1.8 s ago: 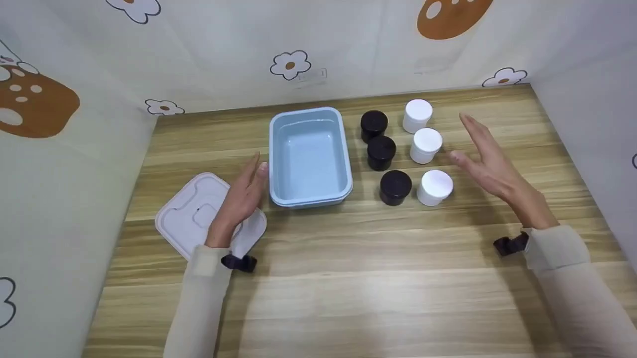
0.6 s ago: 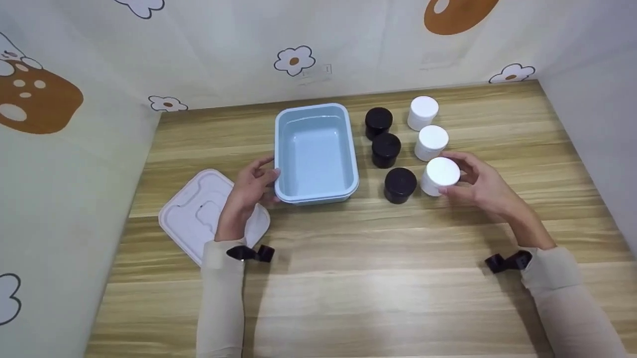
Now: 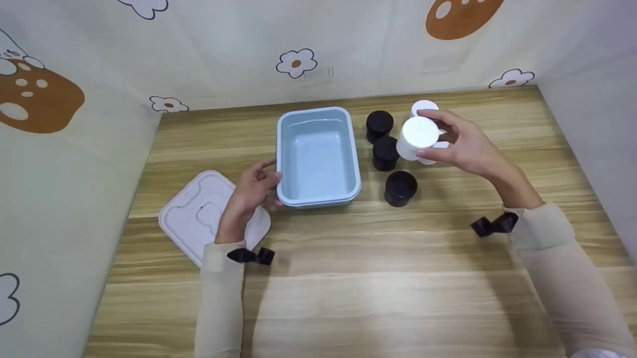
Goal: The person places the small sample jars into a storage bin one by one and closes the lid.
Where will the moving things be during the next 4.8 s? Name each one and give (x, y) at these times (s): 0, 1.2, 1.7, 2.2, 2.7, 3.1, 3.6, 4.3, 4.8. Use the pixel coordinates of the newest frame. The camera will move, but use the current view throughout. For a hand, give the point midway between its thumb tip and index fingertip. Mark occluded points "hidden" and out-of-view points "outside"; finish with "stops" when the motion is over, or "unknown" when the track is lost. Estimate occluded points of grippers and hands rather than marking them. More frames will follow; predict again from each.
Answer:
white jar: (418, 137) (316, 125) (300, 137) (301, 141) stops
white jar: (429, 158) (429, 158) (429, 158) (429, 158) (429, 158) (429, 158) (429, 158) (433, 146) (432, 135)
right hand: (412, 138) (311, 128) (297, 137) (301, 141) (319, 116) (366, 117) (412, 130) (428, 145) (427, 134)

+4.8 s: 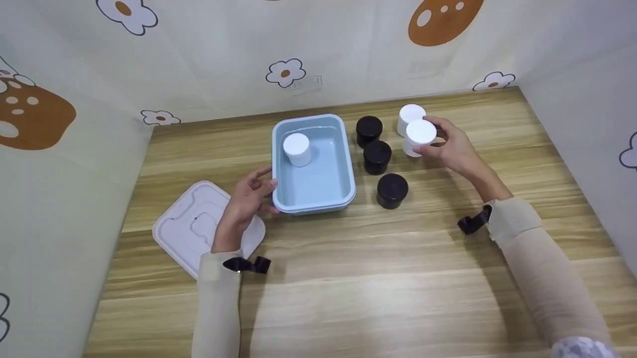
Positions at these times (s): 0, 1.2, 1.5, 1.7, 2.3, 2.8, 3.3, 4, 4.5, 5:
white jar: (419, 137) (329, 131) (310, 149) (305, 157) (299, 172) stops
right hand: (415, 137) (325, 134) (305, 152) (302, 161) (299, 173) (303, 164) (337, 134) (399, 111) (405, 119) (406, 116)

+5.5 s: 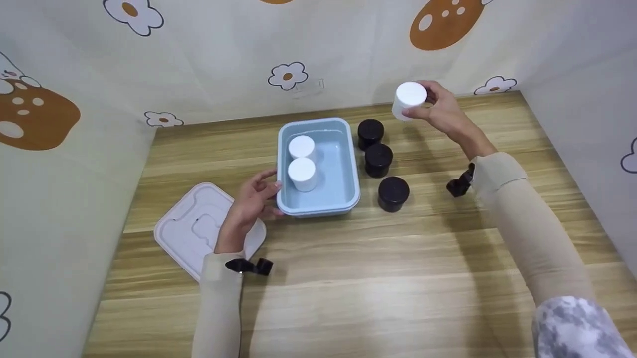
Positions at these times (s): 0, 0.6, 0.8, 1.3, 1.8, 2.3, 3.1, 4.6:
white jar: (409, 99) (374, 100) (356, 115) (323, 172) (311, 187) (302, 195) stops
right hand: (404, 101) (368, 103) (352, 117) (319, 176) (311, 193) (305, 196) (334, 171) (386, 195)

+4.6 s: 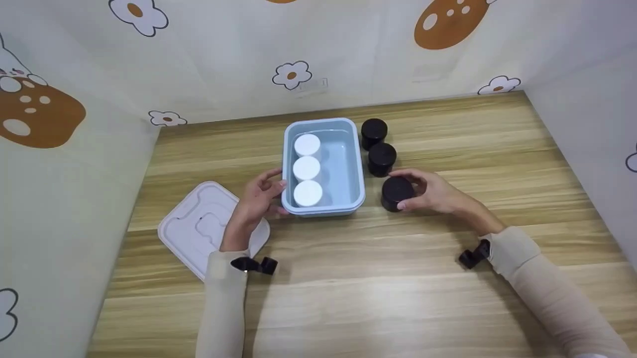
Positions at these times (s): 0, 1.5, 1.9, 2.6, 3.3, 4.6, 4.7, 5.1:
black jar: (397, 193) (332, 137) (331, 136) (329, 145) (334, 144) stops
black jar: (381, 159) (381, 159) (381, 159) (381, 159) (381, 159) (381, 158) (382, 157) (381, 139)
right hand: (390, 193) (330, 134) (328, 134) (327, 146) (342, 136) (377, 156) (378, 155) (376, 138)

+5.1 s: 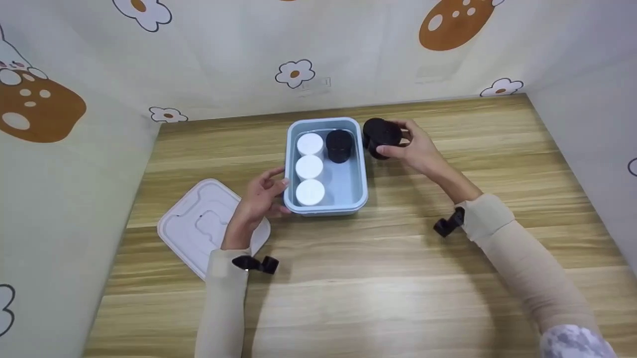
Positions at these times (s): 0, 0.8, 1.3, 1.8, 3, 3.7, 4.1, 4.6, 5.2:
black jar: (384, 139) (341, 146) (339, 155) (337, 165) stops
black jar: (371, 128) (371, 128) (371, 128) (371, 128) (371, 128) (374, 134) (376, 131) (373, 115) (347, 142)
right hand: (378, 138) (336, 147) (330, 159) (332, 169) (366, 124) (368, 133) (371, 129) (367, 114) (341, 141)

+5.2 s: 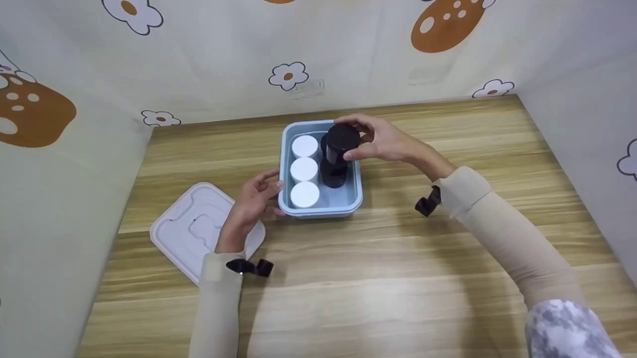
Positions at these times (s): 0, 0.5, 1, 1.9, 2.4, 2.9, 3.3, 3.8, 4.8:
black jar: (341, 144) (335, 179) (335, 186) (335, 193) stops
white plastic bin lid: (207, 232) (207, 232) (207, 232) (207, 232) (207, 232) (207, 232) (211, 234) (219, 227) (214, 174)
left hand: (278, 179) (278, 179) (278, 179) (272, 179) (201, 205) (150, 239) (156, 246) (157, 229) (204, 185)
right hand: (336, 143) (328, 182) (329, 191) (315, 177) (256, 208) (218, 260) (206, 270) (194, 269) (236, 198)

